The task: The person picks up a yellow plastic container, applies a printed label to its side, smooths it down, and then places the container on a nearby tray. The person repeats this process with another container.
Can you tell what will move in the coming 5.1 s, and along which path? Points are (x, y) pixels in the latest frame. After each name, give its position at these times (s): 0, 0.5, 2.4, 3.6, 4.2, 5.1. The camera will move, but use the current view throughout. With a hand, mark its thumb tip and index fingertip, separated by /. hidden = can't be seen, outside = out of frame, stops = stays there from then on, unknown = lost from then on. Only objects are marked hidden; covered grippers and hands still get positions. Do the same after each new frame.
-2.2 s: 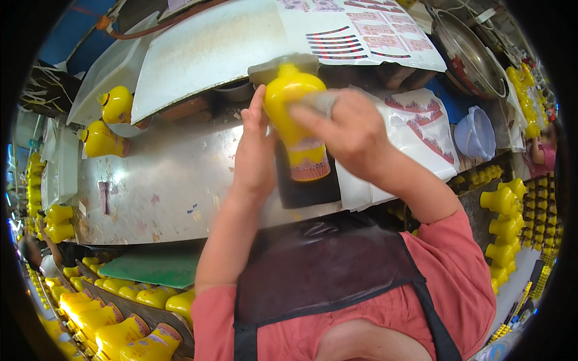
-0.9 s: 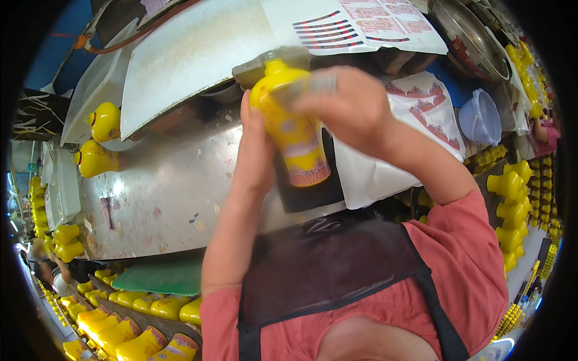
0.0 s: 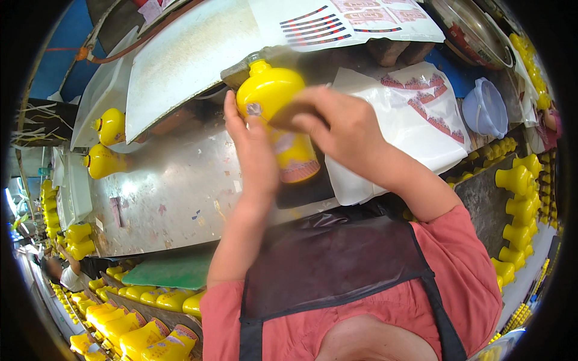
flat brown scraper: (291, 117) (347, 128) (362, 131) (389, 78) (390, 85) (415, 124)
thin dark striped decal strip: (377, 30) (377, 30) (377, 30) (377, 30) (363, 32) (368, 79)
left hand: (243, 113)/(235, 92) (218, 117)/(235, 94) (290, 137)/(229, 99) (288, 140)/(230, 100) (289, 138)/(230, 100) (347, 85)/(349, 58)
right hand: (304, 112)/(302, 95) (337, 97)/(325, 96) (360, 109)/(353, 109) (397, 41)/(397, 26) (382, 45)/(378, 31) (378, 80)/(379, 80)

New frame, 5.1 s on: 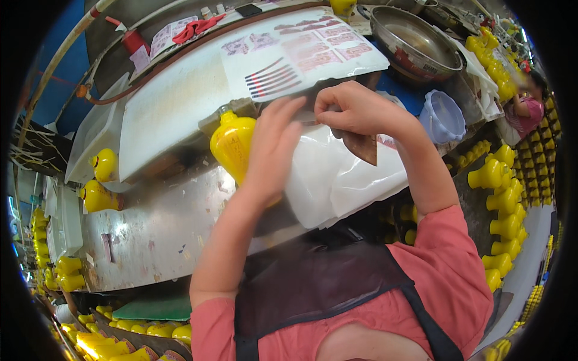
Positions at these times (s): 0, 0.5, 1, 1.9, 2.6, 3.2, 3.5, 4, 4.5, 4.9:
yellow vase-shaped bottle with decals: (237, 149) (237, 149) (237, 149) (239, 175) (246, 192) (248, 197) (248, 198) (249, 201) (244, 202) (244, 202)
flat brown scraper: (361, 147) (340, 179) (292, 160) (295, 183) (301, 193) (303, 198) (303, 198) (315, 194) stops
thin dark striped decal strip: (309, 117) (278, 149) (233, 136) (237, 148) (245, 164) (247, 169) (246, 173) (243, 178) stops
left hand: (293, 125)/(296, 103) (281, 164)/(273, 163) (221, 139)/(221, 144) (223, 148)/(218, 147) (232, 166)/(226, 164) (233, 172)/(227, 169) (231, 174)/(226, 172) (232, 176)/(228, 172) (226, 176)/(226, 171) (231, 173)/(231, 166)
right hand: (323, 117)/(326, 117) (295, 147)/(276, 138) (251, 131)/(256, 135) (260, 139)/(267, 139) (270, 146)/(274, 147) (270, 150)/(275, 151) (267, 151)/(273, 150) (265, 155)/(249, 125) (260, 166)/(256, 148) (261, 169)/(259, 150)

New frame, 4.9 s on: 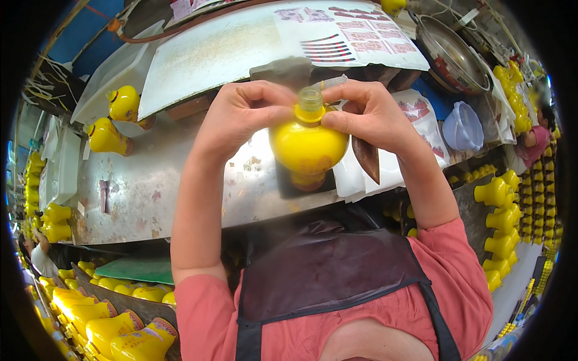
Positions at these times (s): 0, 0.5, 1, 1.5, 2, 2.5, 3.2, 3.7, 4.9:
yellow vase-shaped bottle with decals: (309, 144) (310, 145) (312, 144) (313, 145) (307, 144) (314, 148) (313, 156) (310, 149) (302, 144)
flat brown scraper: (367, 158) (368, 159) (367, 158) (367, 159) (358, 164) (355, 172) (353, 183) (355, 166) (342, 158)
left hand: (291, 116)/(290, 110) (293, 117)/(293, 108) (284, 126)/(287, 116) (293, 123)/(295, 107) (297, 102)/(303, 89) (315, 104)/(304, 89) (316, 127)/(311, 103) (299, 115)/(301, 90) (289, 112)/(292, 78)
right hand: (324, 120)/(318, 104) (325, 121)/(319, 107) (325, 117)/(316, 106) (325, 116)/(316, 103) (320, 119)/(325, 111) (323, 117)/(328, 116) (332, 122)/(334, 117) (327, 114)/(322, 106) (302, 108)/(307, 96)

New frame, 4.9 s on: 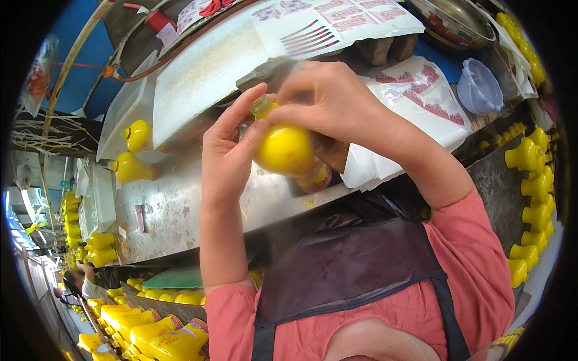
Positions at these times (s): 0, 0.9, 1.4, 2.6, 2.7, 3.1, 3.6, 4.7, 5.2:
yellow vase-shaped bottle with decals: (286, 149) (287, 150) (288, 155) (280, 187) (281, 191) (281, 219) (286, 223) (284, 202) (280, 208)
flat brown scraper: (332, 153) (341, 152) (339, 185) (354, 162) (358, 145) (352, 188) (349, 150) (352, 149) (354, 151)
left hand: (268, 121)/(263, 86) (264, 111)/(263, 88) (268, 111)/(263, 107) (287, 117)/(273, 114) (285, 116)/(271, 115) (274, 118)/(260, 120) (291, 112)/(277, 110) (292, 106)/(280, 102) (291, 103)/(278, 103)
right hand: (276, 115)/(284, 99) (286, 114)/(292, 103) (305, 144)/(293, 134) (316, 116)/(302, 97) (313, 111)/(294, 83) (317, 148)/(297, 126) (306, 99)/(297, 89) (324, 103)/(314, 91) (321, 102)/(310, 92)

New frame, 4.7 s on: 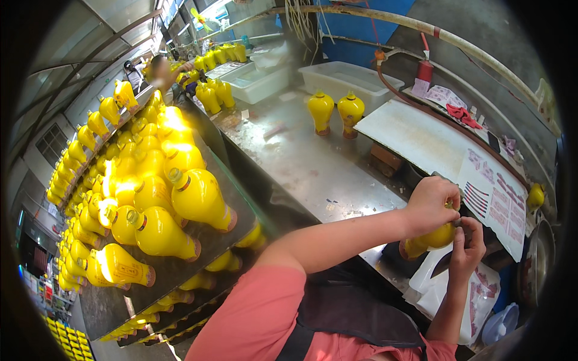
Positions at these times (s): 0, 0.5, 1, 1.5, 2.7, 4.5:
yellow vase-shaped bottle with decals: (430, 236) (428, 237) (429, 236) (424, 229) (289, 128) (309, 130)
flat brown scraper: (442, 264) (440, 267) (461, 244) (428, 269) (448, 316) outside
left hand: (452, 214)/(451, 207) (454, 213)/(450, 205) (453, 218)/(451, 211) (450, 204)/(444, 202) (287, 100)/(277, 102) (436, 314)/(485, 287)
right hand: (459, 231)/(462, 221) (458, 229)/(460, 220) (463, 215)/(460, 205) (444, 233)/(449, 222) (464, 279)/(458, 277) (480, 352)/(486, 349)

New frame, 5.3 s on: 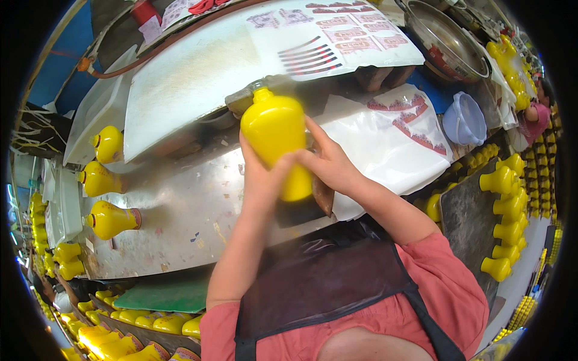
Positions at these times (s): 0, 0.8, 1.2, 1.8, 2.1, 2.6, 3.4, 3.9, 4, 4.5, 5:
plain yellow vase-shaped bottle: (276, 140) (264, 141) (264, 138) (265, 138) (277, 139) stops
flat brown scraper: (323, 194) (417, 183) (419, 182) (412, 153) (409, 153) (414, 144) (414, 195) (386, 207) (383, 206) (368, 198) (351, 193)
pink patterned decal band: (419, 137) (419, 137) (409, 136) (396, 117) (391, 112) (387, 108) (359, 144) (298, 182) (290, 180) (286, 186) (295, 185)
left hand: (289, 151)/(256, 124) (267, 154)/(234, 132) (266, 153)/(242, 129) (268, 150)/(240, 130) (327, 168)/(326, 142) (385, 188)/(384, 165) (364, 148)/(366, 133) (283, 182)/(274, 158) (271, 181)/(260, 159) (273, 192)/(252, 172) (264, 187)/(241, 165)
right hand: (295, 152)/(301, 117) (425, 152)/(426, 144) (417, 152)/(420, 141) (407, 130)/(410, 122) (403, 125)/(404, 122) (408, 120)/(406, 117) (397, 156)/(387, 138) (340, 190)/(337, 189) (337, 184)/(333, 183) (331, 173)/(334, 172) (327, 157)/(323, 139)

